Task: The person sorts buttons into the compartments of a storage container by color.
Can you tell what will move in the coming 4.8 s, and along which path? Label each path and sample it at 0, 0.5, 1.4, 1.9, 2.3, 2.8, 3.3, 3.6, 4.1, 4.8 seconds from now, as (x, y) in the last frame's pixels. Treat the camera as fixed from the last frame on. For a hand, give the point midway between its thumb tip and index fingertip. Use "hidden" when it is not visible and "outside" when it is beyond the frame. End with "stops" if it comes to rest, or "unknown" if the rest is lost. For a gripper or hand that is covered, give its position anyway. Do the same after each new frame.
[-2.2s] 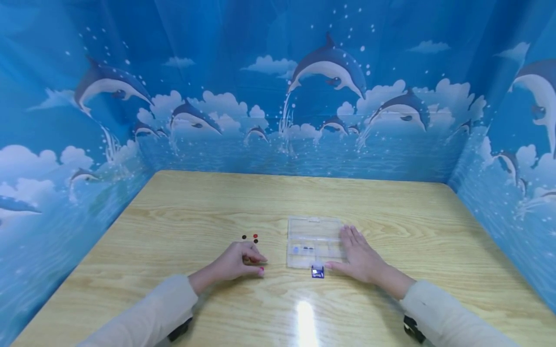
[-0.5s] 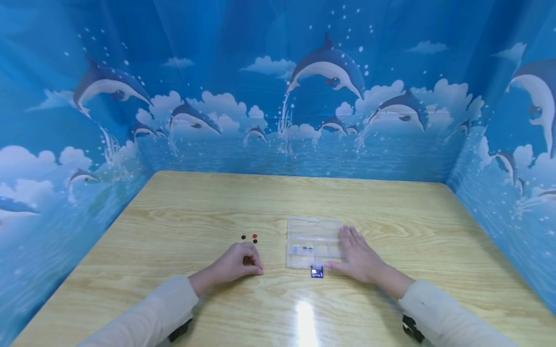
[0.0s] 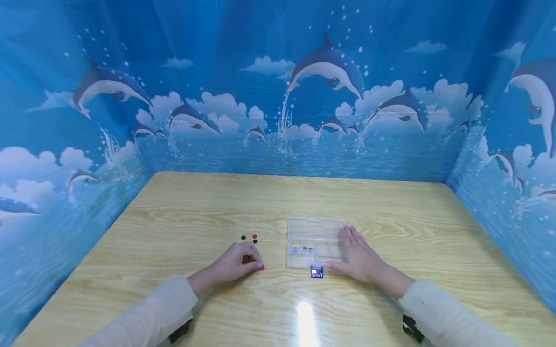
pink button: (261, 267) (262, 265) (268, 258) (272, 256) (277, 253) (282, 251) (288, 249) (291, 247) (296, 246) (304, 243)
left hand: (262, 269) (262, 266) (265, 261) (269, 257) (274, 255) (279, 252) (285, 250) (288, 248) (293, 247) (302, 243)

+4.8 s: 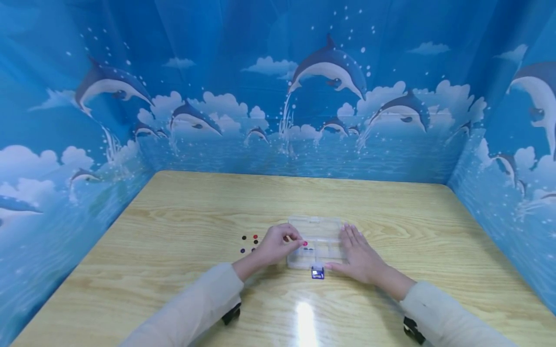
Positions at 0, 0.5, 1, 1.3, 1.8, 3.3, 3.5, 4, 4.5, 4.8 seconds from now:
pink button: (305, 244) (311, 243) (317, 241) (320, 242) (323, 245) (320, 249) stops
left hand: (302, 244) (308, 244) (315, 242) (317, 243) (321, 245) (311, 237) (309, 237) (304, 239) (293, 242) (288, 242)

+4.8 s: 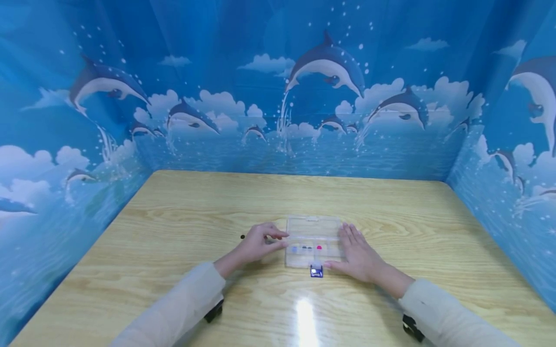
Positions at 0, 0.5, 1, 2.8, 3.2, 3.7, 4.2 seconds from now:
left hand: (287, 241) (279, 249) (271, 256) (255, 261) stops

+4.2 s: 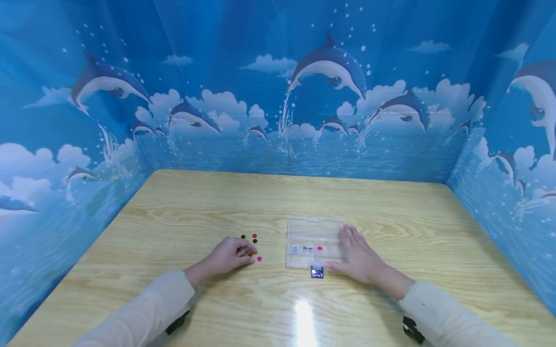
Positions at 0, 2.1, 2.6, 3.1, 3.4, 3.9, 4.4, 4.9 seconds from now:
pink button: (259, 258) (259, 254) (263, 250) (267, 248) (269, 248) (275, 246) (279, 245) (282, 244)
left hand: (255, 259) (257, 255) (261, 252) (264, 250) (267, 249) (272, 248) (276, 247) (279, 246)

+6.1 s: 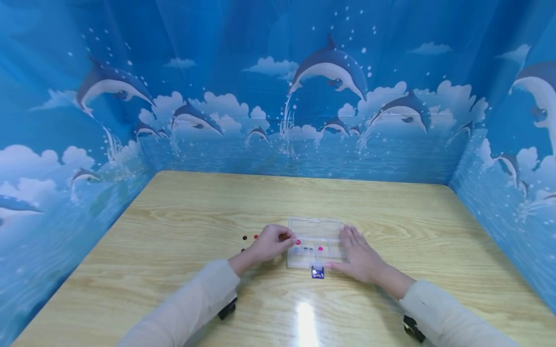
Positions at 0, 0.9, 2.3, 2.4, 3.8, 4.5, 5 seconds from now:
pink button: (298, 242) (311, 241) (325, 248) (324, 248) (319, 247) stops
left hand: (296, 243) (308, 242) (323, 249) (323, 249) (304, 244) (292, 240) (284, 238)

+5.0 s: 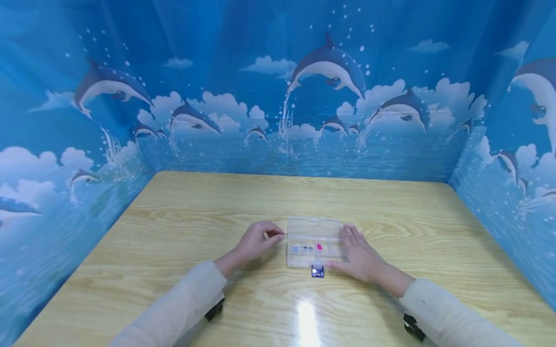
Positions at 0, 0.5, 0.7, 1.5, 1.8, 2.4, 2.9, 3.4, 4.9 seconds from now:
left hand: (283, 237) (274, 238) (272, 240) (259, 250) (254, 257) (252, 258) stops

